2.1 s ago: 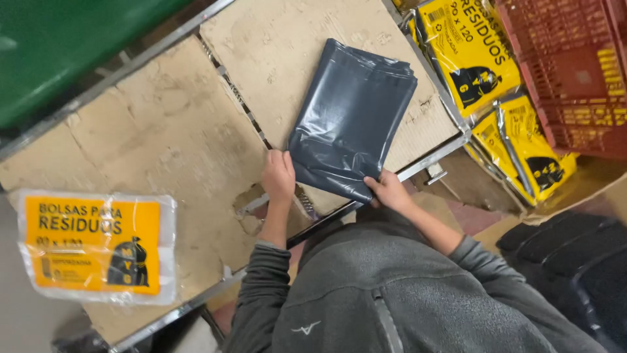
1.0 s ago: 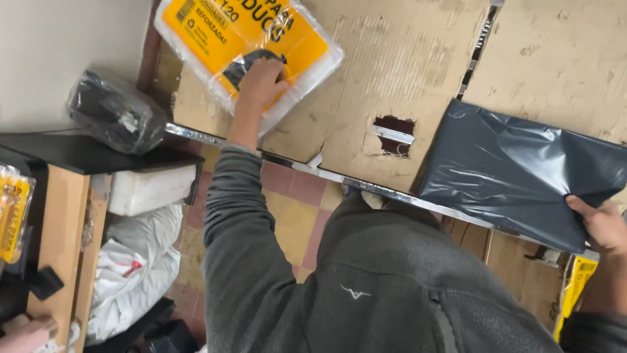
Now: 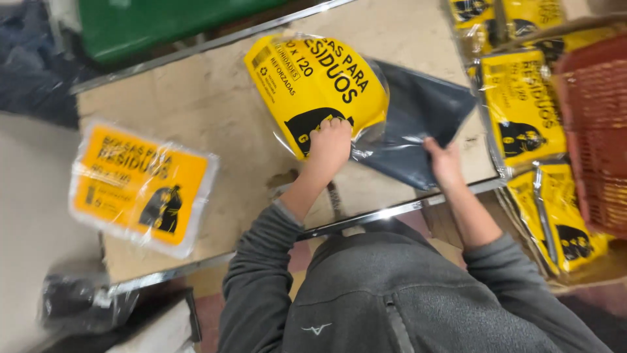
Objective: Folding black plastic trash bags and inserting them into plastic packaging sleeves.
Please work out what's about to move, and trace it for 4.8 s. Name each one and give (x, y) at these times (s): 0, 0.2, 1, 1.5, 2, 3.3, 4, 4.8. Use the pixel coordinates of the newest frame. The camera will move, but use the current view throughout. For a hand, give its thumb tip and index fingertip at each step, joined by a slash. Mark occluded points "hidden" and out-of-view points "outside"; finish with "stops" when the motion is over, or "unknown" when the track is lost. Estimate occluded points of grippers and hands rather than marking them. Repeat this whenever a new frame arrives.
folded black trash bags: (416, 123) (508, 125) (380, 174) (374, 169) (467, 167) hidden hidden hidden
yellow printed packaging sleeve: (315, 93) (333, 68) (328, 70) (350, 68) (510, 111) outside hidden hidden
folded black trash bags: hidden hidden hidden hidden hidden hidden outside (301, 116)
left hand: (341, 136)/(342, 133) (363, 112)/(362, 111) (302, 144)/(298, 135) (314, 160)/(316, 139) (382, 158)/(400, 152) (380, 105)/(380, 103) (279, 33)/(288, 34) (261, 268)/(252, 245)
right hand: (428, 139)/(430, 139) (539, 166)/(559, 146) (435, 236)/(428, 243) (407, 114)/(406, 115) (502, 163)/(510, 157) (497, 174)/(501, 168) (432, 185)/(430, 182) (461, 111)/(478, 75)

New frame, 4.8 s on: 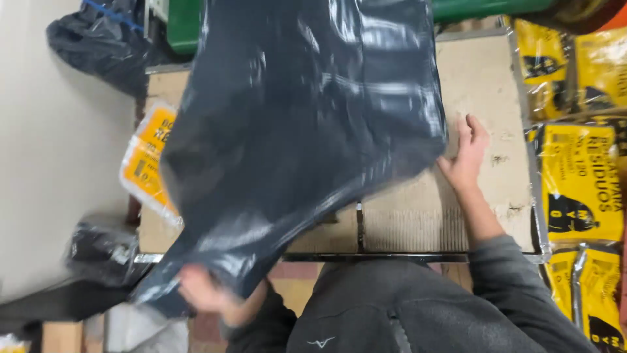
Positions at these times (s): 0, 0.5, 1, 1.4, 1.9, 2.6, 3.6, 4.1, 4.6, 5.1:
folded black trash bags: (299, 123) (304, 117) (339, 103) (341, 137) (348, 136) (359, 160) (343, 142) (336, 150) (337, 169) (348, 173)
left hand: (215, 233)/(215, 213) (144, 51)/(151, 40) (236, 177)/(231, 185) (267, 212)/(255, 204) (346, 155)/(339, 126) (266, 79)/(289, 88) (225, 104)/(224, 98) (258, 189)/(258, 183) (289, 184)/(263, 162) (277, 232)/(269, 186)
right hand: (445, 155)/(461, 125) (465, 131)/(458, 132) (454, 143)/(458, 152) (449, 210)/(457, 203) (417, 159)/(412, 130) (453, 48)/(456, 40) (502, 79)/(499, 72) (428, 198)/(431, 184) (396, 165)/(426, 141) (392, 173)/(416, 143)

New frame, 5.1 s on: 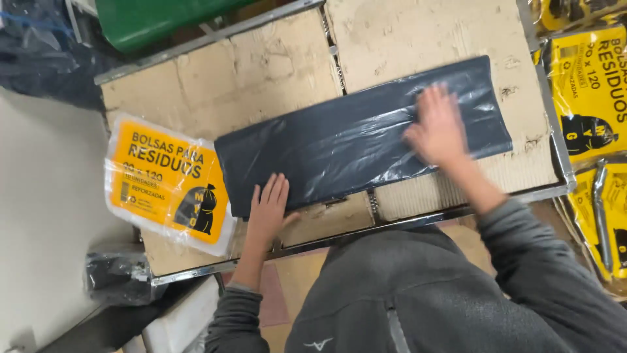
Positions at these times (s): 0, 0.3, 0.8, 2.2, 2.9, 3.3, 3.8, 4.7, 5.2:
folded black trash bags: (358, 137) (393, 141) (446, 119) (441, 131) (294, 218) (370, 189) (379, 174) (477, 170) (468, 136)
yellow printed packaging sleeve: (168, 183) (168, 183) (168, 183) (186, 171) (204, 169) (221, 178) (261, 131) (401, 48) (366, 54)
yellow printed packaging sleeve: hidden hidden hidden hidden hidden hidden (221, 212) (260, 202) (260, 202)
left hand: (299, 215)/(279, 172) (338, 226)/(332, 222) (373, 137)/(377, 146) (226, 189)/(219, 188) (201, 201)/(202, 198) (192, 186)/(191, 182) (308, 93)/(307, 82) (405, 108)/(401, 90) (373, 137)/(375, 127)
right hand: (406, 128)/(426, 89) (362, 217)/(351, 186) (452, 163)/(437, 163) (491, 125)/(499, 117) (328, 192)/(324, 187) (407, 174)/(403, 168) (419, 166)/(412, 157) (529, 193)/(526, 181) (509, 167)/(517, 154)

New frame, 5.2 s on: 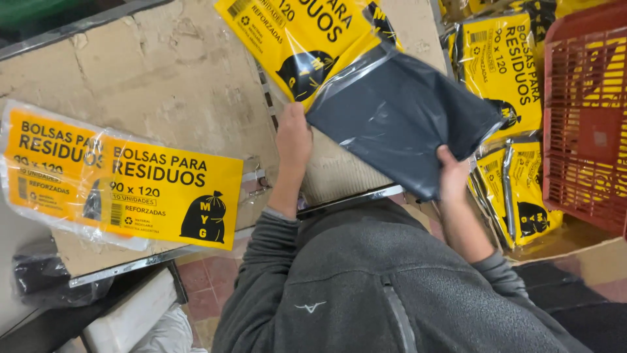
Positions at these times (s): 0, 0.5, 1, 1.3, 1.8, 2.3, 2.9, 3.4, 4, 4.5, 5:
folded black trash bags: (402, 118) (330, 143) (333, 140) (365, 182) (430, 211) hidden hidden hidden hidden hidden hidden
yellow printed packaging sleeve: (299, 34) (286, 37) (263, 22) (337, 100) (415, 137) hidden hidden hidden hidden hidden hidden
folded black trash bags: hidden hidden hidden hidden hidden outside (210, 105) (264, 80) (259, 77) (259, 92) (274, 99)
left hand: (301, 122)/(301, 111) (257, 105)/(254, 97) (259, 120)/(256, 120) (315, 198)/(309, 197) (400, 212)/(392, 207) (202, 15)/(227, 3) (120, 182)/(116, 150) unknown
right hand: (439, 148)/(449, 134) (353, 144)/(348, 139) (350, 60)/(355, 59) (410, 149)/(413, 150) (447, 202)/(446, 168) unknown

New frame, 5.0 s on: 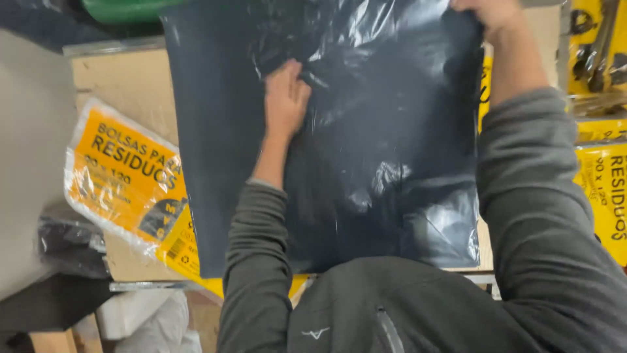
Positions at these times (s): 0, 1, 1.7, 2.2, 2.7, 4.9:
yellow printed packaging sleeve: (191, 253) (191, 253) (191, 253) (191, 253) (191, 253) (260, 206)
folded black trash bags: (328, 137) (317, 156) (319, 170) (322, 168) (336, 171) hidden
left hand: (299, 87)/(294, 67) (182, 145)/(178, 141) (332, 197)/(318, 166) (306, 165)/(285, 134) (272, 232)/(271, 229) (301, 211)/(281, 181)
right hand: (457, 7)/outside (515, 90)/(519, 83) (337, 197)/(346, 161) (356, 158)/(373, 125) (294, 228)/(294, 197) unknown

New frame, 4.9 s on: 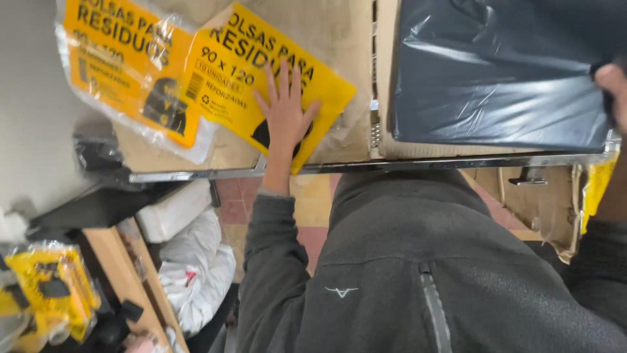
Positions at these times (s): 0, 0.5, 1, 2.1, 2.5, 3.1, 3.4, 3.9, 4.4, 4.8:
yellow printed packaging sleeve: (266, 86) outside (291, 10) (285, 9) outside outside outside outside (453, 47) (576, 85)
folded black trash bags: hidden (467, 118) (423, 104) (429, 85) (411, 61) (370, 80) (365, 56) (365, 79) (439, 141) (504, 138)
left hand: (318, 103)/(293, 65) (312, 66)/(307, 44) (306, 44)/(303, 44) (327, 22)/(317, 18) (293, 61)/(286, 48) (269, 51)/(261, 43) (266, 50)/(256, 35) (283, 75)/(277, 55) (373, 153)/(389, 138) (487, 115)/(497, 109)

